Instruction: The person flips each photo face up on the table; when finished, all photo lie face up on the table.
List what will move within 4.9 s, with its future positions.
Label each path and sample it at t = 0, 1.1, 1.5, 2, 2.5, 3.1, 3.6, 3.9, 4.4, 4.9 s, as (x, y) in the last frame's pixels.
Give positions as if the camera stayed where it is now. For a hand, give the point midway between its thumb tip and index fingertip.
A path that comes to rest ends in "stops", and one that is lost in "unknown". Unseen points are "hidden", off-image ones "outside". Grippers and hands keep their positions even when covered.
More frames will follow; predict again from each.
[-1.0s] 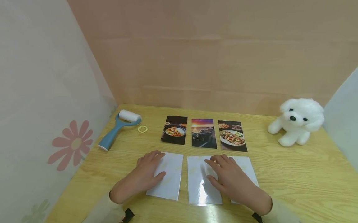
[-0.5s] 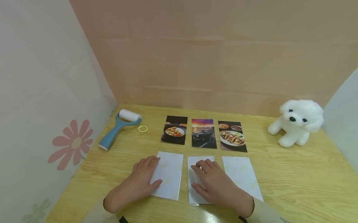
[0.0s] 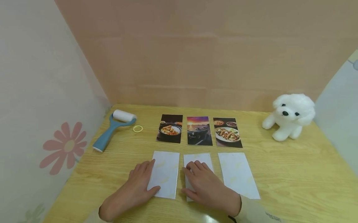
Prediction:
purple wisteria photo: (163, 173) (163, 174) (162, 174) (164, 172) (168, 171) (176, 171) (176, 170) (175, 170) (176, 168) (177, 161)
left hand: (159, 176) (157, 175) (151, 167) (153, 163) (160, 162) (172, 168) (172, 170) (172, 171) (168, 168) (168, 175)
right hand: (184, 183) (179, 186) (179, 186) (178, 183) (176, 176) (180, 173) (183, 171) (184, 169) (188, 164) (192, 160)

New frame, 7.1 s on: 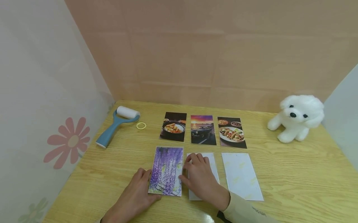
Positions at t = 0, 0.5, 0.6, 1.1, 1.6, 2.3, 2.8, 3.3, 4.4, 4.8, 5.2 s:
left hand: (160, 187) (159, 188) (159, 188) (157, 186) (177, 176) (196, 188) (198, 188) (198, 185) (192, 168) (188, 167) (196, 169)
right hand: (184, 179) (184, 178) (184, 177) (184, 177) (202, 171) (222, 187) (221, 188) (221, 187) (220, 189) (220, 189) (217, 183)

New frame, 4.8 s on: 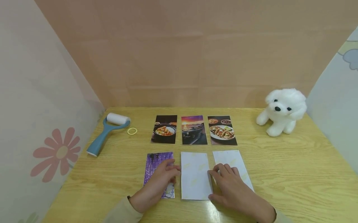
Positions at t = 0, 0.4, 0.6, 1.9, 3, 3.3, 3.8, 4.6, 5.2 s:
pink peony photo: (196, 175) (198, 175) (199, 175) (201, 172) (200, 165) (199, 164) (198, 168) (197, 173) (197, 174)
left hand: (180, 168) (187, 169) (188, 171) (201, 176) (189, 171) (188, 172) (186, 172) stops
right hand: (212, 188) (209, 181) (207, 179) (206, 169) (217, 161) (217, 163) (216, 169) (213, 175) (213, 178)

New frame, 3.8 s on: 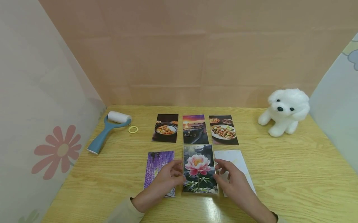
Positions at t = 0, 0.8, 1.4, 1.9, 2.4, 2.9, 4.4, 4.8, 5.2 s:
left hand: (187, 172) (187, 173) (187, 174) (187, 171) (202, 171) (216, 176) (225, 170) (225, 168) (227, 163)
right hand: (217, 169) (214, 175) (214, 178) (216, 172) (229, 170) (249, 170) (250, 176) (249, 175) (247, 176)

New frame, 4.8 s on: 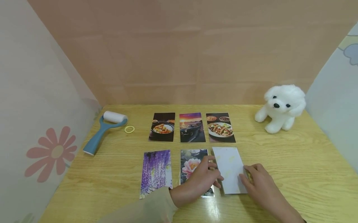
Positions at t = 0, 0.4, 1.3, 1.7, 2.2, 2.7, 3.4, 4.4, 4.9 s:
bonsai tree photo: (230, 170) (232, 169) (233, 165) (235, 165) (238, 164) (238, 161) (237, 163) (232, 169) (233, 169)
left hand: (222, 166) (223, 162) (237, 172) (239, 176) (239, 175) (235, 170) (221, 160) (220, 171) (220, 164)
right hand: (246, 173) (244, 173) (242, 170) (241, 169) (248, 164) (256, 160) (258, 159) (253, 167) (251, 169)

